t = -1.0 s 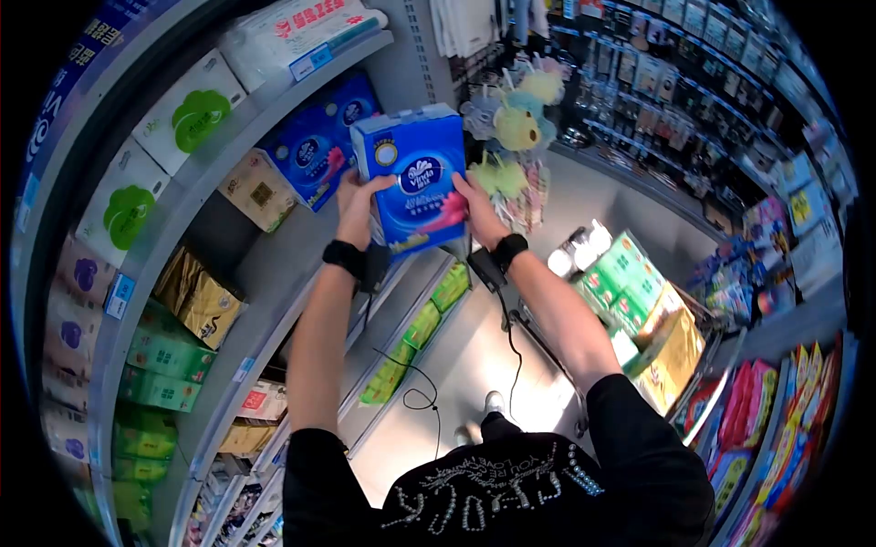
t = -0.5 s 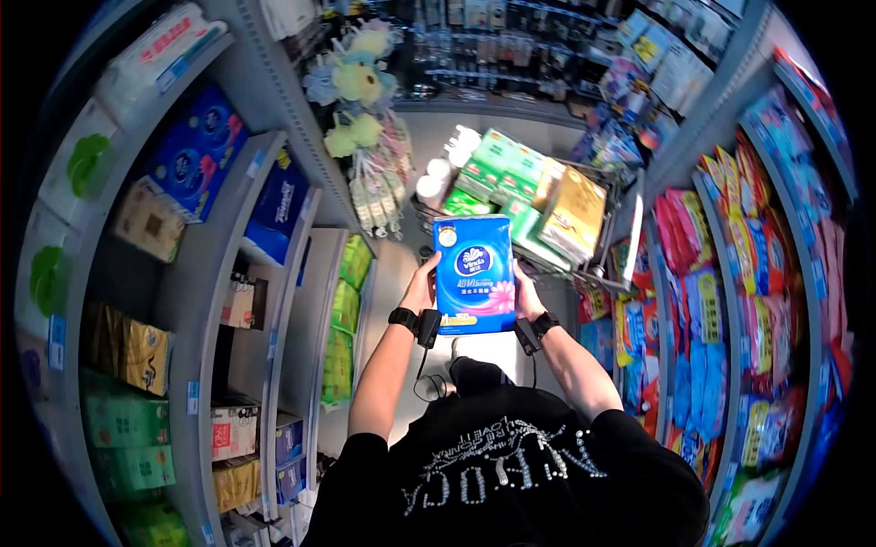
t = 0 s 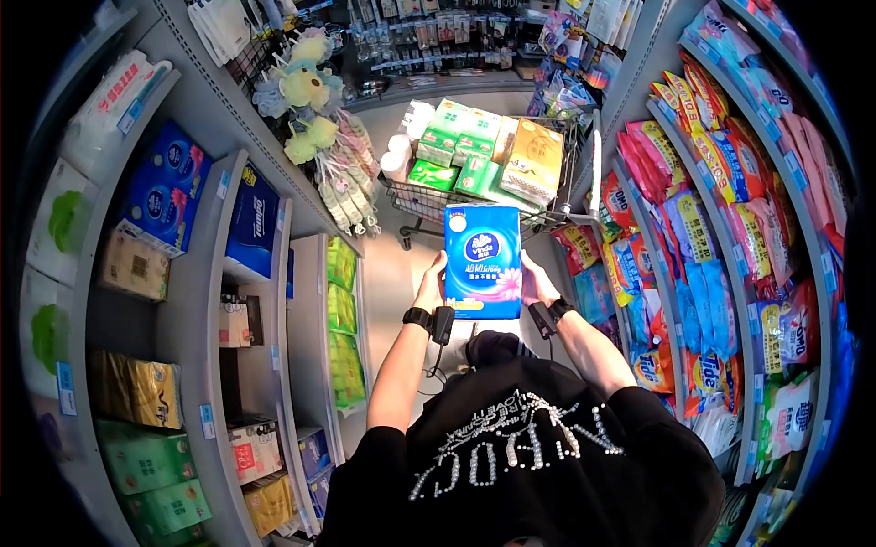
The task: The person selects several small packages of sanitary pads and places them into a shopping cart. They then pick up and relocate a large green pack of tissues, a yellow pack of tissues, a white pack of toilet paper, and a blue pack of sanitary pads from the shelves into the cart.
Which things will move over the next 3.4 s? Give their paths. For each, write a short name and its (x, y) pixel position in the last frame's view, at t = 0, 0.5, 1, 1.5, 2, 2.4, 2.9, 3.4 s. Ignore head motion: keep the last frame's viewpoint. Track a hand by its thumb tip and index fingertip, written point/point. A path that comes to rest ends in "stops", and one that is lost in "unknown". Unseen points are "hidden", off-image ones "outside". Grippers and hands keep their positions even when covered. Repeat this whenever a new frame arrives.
blue Vinda tissue pack: (483, 261) (465, 263) (456, 250) (435, 173) (461, 106) (473, 127) (474, 137) (481, 166)
left hand: (443, 247)/(459, 246) (423, 254)/(437, 248) (423, 241)/(432, 236) (414, 174)/(418, 180) (462, 114)/(462, 119) (475, 133)/(475, 144) (478, 146)/(478, 160) (478, 193)/(476, 200)
right hand: (521, 250)/(506, 246) (504, 245)/(483, 249) (488, 234)/(479, 228) (454, 151)/(453, 155) (474, 95)/(466, 86) (489, 121)/(481, 112) (490, 131)/(480, 123) (497, 150)/(486, 140)

